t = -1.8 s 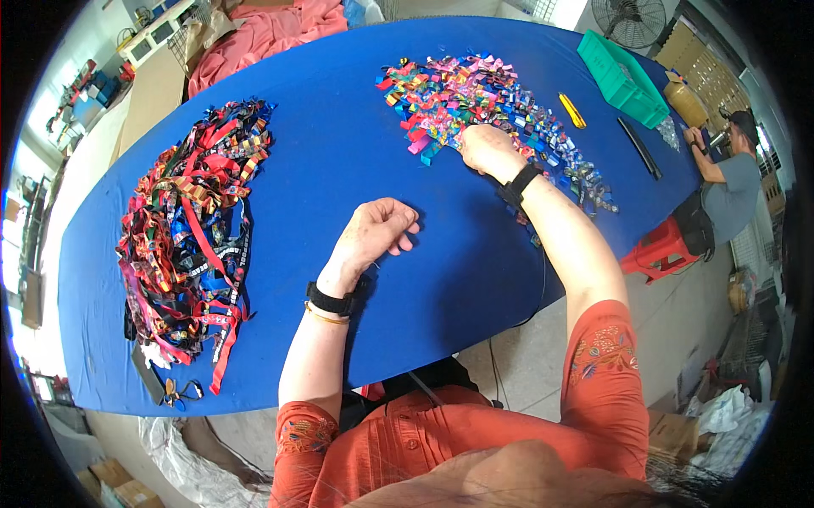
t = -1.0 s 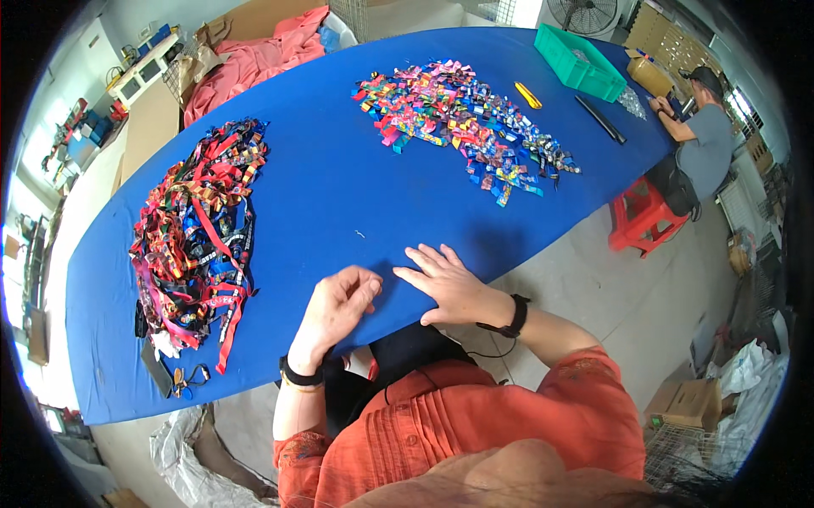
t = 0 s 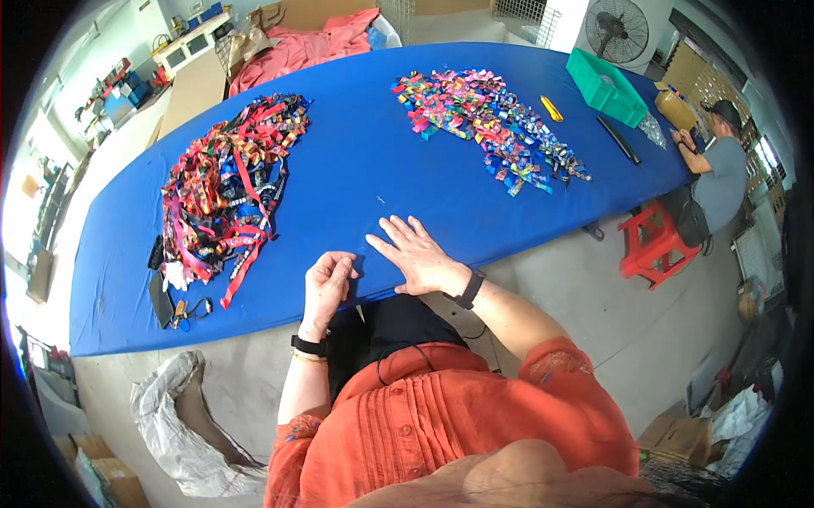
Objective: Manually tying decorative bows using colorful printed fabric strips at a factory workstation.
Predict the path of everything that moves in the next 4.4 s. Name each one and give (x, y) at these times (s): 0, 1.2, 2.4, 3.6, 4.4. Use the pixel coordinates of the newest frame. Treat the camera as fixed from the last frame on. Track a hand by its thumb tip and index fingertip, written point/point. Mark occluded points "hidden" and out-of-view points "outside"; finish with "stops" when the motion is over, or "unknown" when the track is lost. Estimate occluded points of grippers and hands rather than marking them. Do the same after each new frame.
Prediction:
left hand: (347, 259)/(353, 260) (345, 255)/(353, 254) (337, 263)/(344, 262) (360, 259)/(370, 265) (418, 203)/(429, 209)
right hand: (399, 288)/(372, 235) (405, 283)/(373, 234) (397, 291)/(371, 240) (239, 274)/(215, 253) (271, 291)/(279, 275)

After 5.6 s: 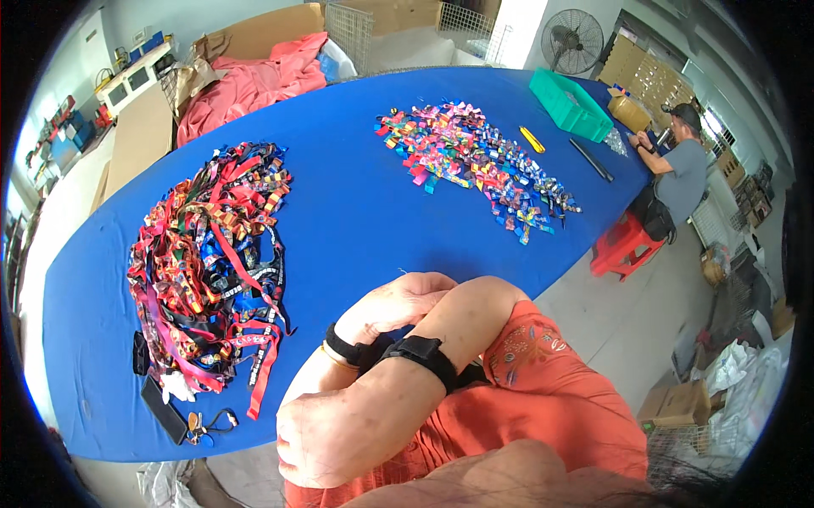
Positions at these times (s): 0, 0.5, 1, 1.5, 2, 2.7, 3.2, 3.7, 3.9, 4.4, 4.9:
left hand: (457, 294)/(467, 298) (447, 302)/(457, 301) (446, 296)/(461, 294) (449, 291)/(463, 294) (454, 291)/(464, 294) (454, 295)/(464, 300) (454, 295)/(463, 298) (442, 299)/(440, 314) (408, 272)/(410, 285) (339, 325)/(343, 333) (326, 349)/(333, 358)
right hand: (328, 461)/(315, 453) (325, 467)/(313, 456) (321, 463)/(313, 459) (323, 473)/(317, 470) (331, 471)/(325, 467) (342, 479)/(336, 477) (344, 483)/(338, 482) (358, 473)/(352, 472) (360, 427)/(359, 420) (428, 387)/(426, 364) (576, 283)/(561, 288)

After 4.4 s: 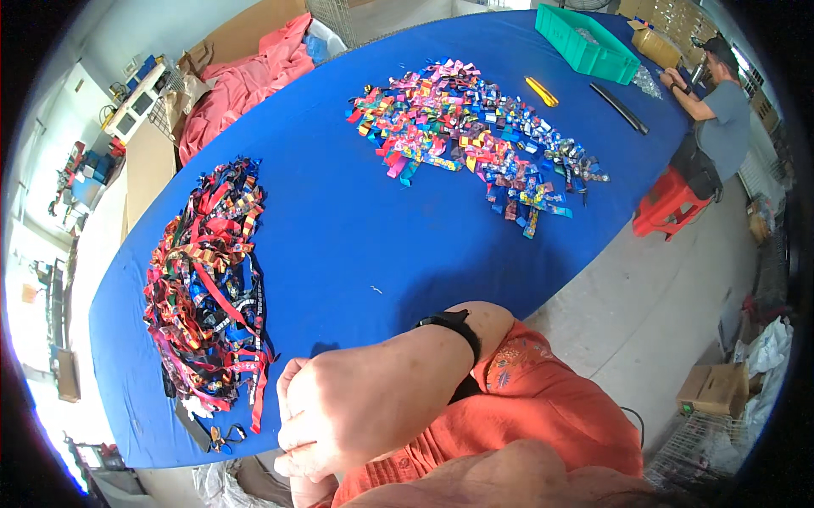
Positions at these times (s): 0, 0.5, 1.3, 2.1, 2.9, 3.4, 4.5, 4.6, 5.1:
left hand: (312, 355)/(318, 362) (310, 372)/(320, 378) unknown
right hand: (327, 468)/(324, 448) (501, 411)/(489, 400) (641, 439)/(629, 442) (541, 482)/(494, 431) (483, 481)/(478, 436) (547, 474)/(508, 498) (420, 487)/outside (415, 488)/(378, 505) (440, 472)/(406, 475)

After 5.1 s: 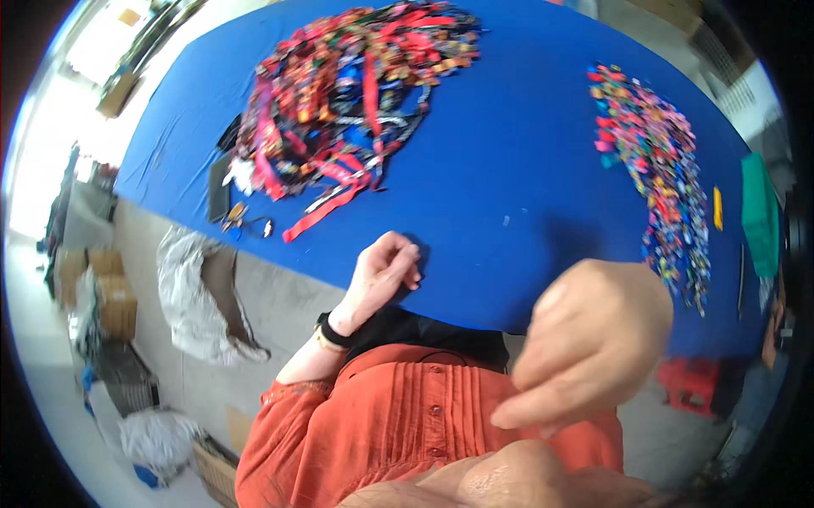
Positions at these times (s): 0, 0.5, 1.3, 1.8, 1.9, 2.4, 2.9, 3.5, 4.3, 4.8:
blue cartoon-print fabric strip: hidden hidden hidden hidden hidden hidden hidden hidden (361, 177) (440, 195)
left hand: (408, 247)/(409, 255) (371, 238)/(362, 217) (367, 247)/(360, 222) (378, 250)/(366, 221) (383, 253)/(372, 223) (379, 218)/(373, 188) (369, 180)/(363, 163) (347, 157)/(343, 142) (336, 161)/(346, 172) (398, 213)/(407, 220)
right hand: (538, 423)/(508, 408) (543, 418)/(515, 413) (511, 437)/(505, 410) (515, 431)/(486, 420) (521, 426)/(486, 421) (538, 421)/(499, 427) (538, 442)/(534, 417) (553, 438)/(553, 417) (549, 429)/(520, 432) (556, 444)/(546, 430)

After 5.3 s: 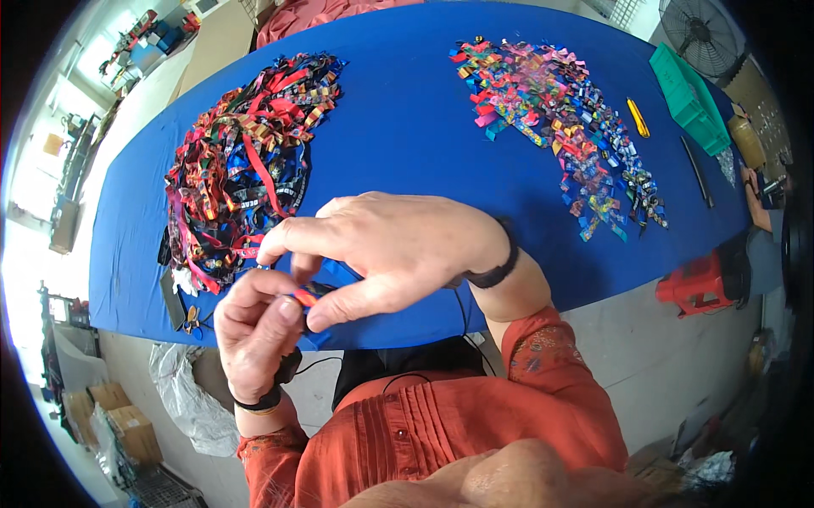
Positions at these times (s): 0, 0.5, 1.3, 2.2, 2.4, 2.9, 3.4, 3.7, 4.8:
blue cartoon-print fabric strip: (318, 287) (393, 159) (452, 146) (290, 233) (283, 249) (274, 252) stops
left hand: (285, 300)/(292, 294) (316, 233)/(322, 232) (384, 213)/(384, 192) (279, 231)/(288, 237) (241, 232)/(239, 226) (204, 260)/(206, 255) (209, 247)/(211, 240) (193, 245)/(198, 241) (211, 254)/(210, 255)
right hand: (324, 324)/(283, 264) (432, 133)/(424, 118) (471, 104)/(465, 89) (312, 239)/(302, 222) (312, 243)/(304, 226) (322, 238)/(313, 218) (323, 243)/(313, 225) (320, 252)/(311, 236) (318, 282)/(313, 263)

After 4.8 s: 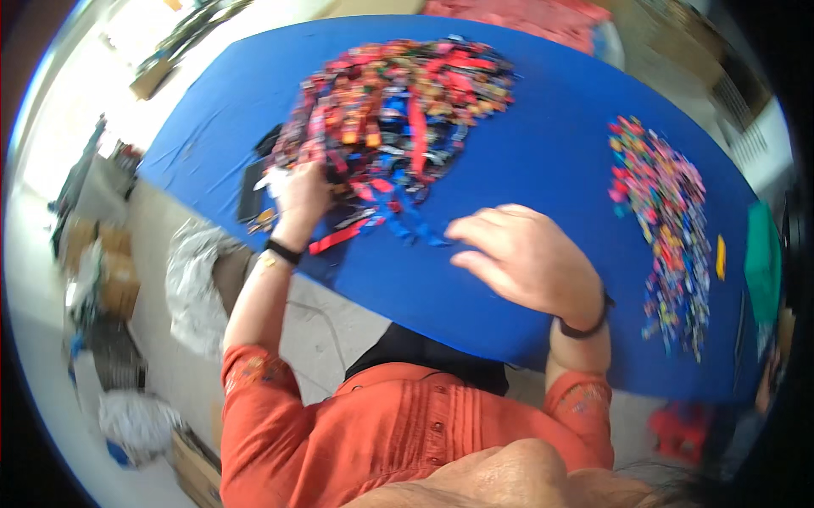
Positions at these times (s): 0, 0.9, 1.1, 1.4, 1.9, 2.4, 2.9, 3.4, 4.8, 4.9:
pink printed fabric strip: (312, 142) (426, 194) (516, 157) (613, 193) (614, 184) (536, 186) (448, 232) (383, 187) (417, 215) (417, 215)
dark teal printed fabric strip: hidden hidden hidden hidden hidden hidden hidden hidden (491, 163) (514, 164)
left hand: (316, 174)/(314, 175) (446, 248)/(451, 225) (447, 268)/(451, 240) (436, 281)/(438, 259) (437, 284)/(438, 264) (454, 274)/(449, 226) (418, 255)/(417, 258) (328, 143)/(327, 139) (415, 148)/(415, 154) (423, 165)/(420, 172)
right hand: (464, 258)/(466, 239) (438, 212)/(431, 186) (531, 160)/(530, 138) (631, 181)/(628, 182) (634, 192)/(630, 174) (550, 194)/(531, 180) (496, 224)/(479, 218) (499, 190)/(497, 178) (544, 187)/(536, 179) (588, 172)/(585, 161)

